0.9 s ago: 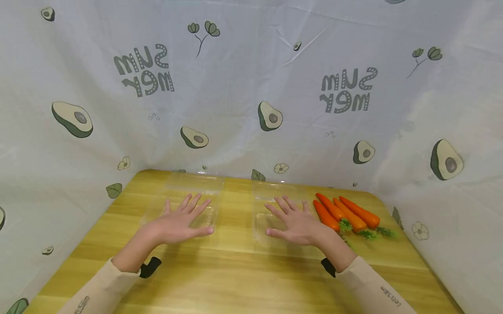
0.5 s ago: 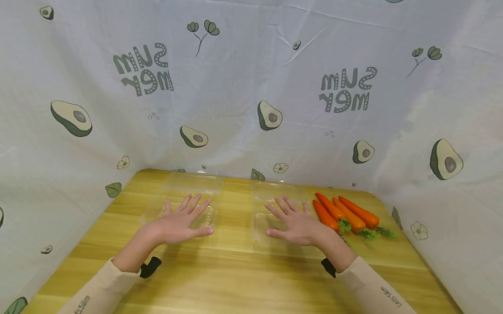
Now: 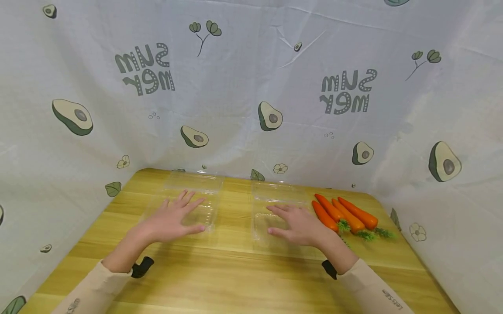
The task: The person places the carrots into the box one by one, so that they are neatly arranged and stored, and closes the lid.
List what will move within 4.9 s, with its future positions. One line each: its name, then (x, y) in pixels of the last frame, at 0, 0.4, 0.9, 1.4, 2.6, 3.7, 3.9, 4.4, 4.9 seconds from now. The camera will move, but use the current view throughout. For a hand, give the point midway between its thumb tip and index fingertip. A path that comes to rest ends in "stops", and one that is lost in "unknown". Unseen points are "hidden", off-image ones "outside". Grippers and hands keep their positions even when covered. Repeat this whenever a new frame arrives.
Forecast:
left hand: (212, 213) (194, 210) (175, 208) (162, 207) (159, 211) stops
right hand: (276, 220) (287, 219) (299, 216) (312, 212) (335, 214) (340, 223) (341, 225) (343, 227) (345, 230)

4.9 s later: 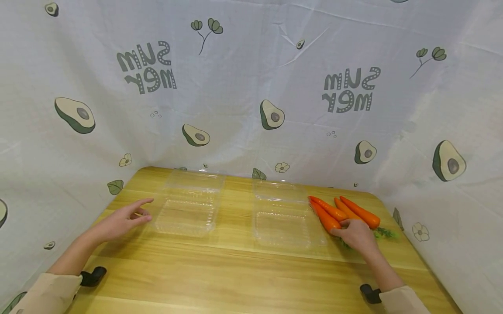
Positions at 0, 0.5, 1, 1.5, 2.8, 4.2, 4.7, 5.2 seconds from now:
orange carrot with green leaves: (326, 218) (327, 219) (326, 218) (330, 215) (334, 198) (300, 182) (289, 180) (277, 177)
right hand: (347, 229) (347, 231) (347, 228) (351, 227) (355, 207) (323, 190) (312, 186) (300, 184)

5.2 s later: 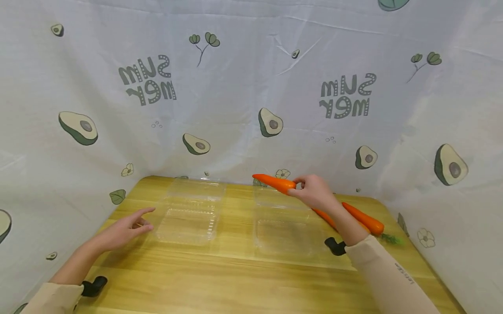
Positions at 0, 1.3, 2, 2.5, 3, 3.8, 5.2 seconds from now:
orange carrot with green leaves: (276, 183) (241, 183) (223, 187) (212, 192) (202, 199) (192, 204) (190, 209)
right hand: (299, 189) (264, 186) (245, 191) (235, 196) (224, 201) (213, 207) (214, 213)

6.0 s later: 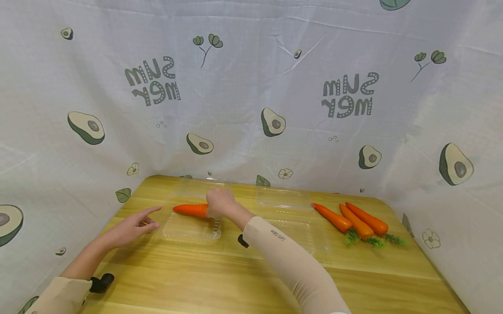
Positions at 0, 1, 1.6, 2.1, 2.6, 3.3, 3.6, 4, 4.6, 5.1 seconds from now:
right hand: (220, 212) (218, 213) (215, 208) (221, 206) (230, 204) (253, 204) (262, 205) (270, 204) (285, 205) (295, 208)

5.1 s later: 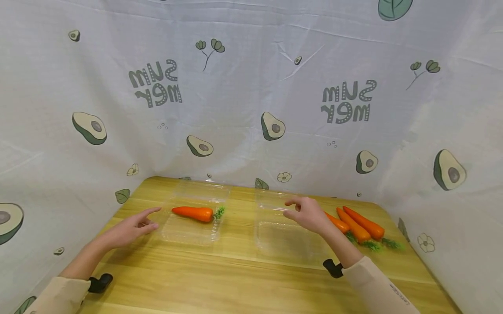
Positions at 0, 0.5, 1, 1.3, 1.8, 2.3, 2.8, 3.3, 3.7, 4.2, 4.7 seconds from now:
right hand: (294, 211) (306, 210) (316, 211) (322, 213) (331, 215) (336, 216) (344, 219) (348, 222) (351, 223) (353, 225) (353, 227)

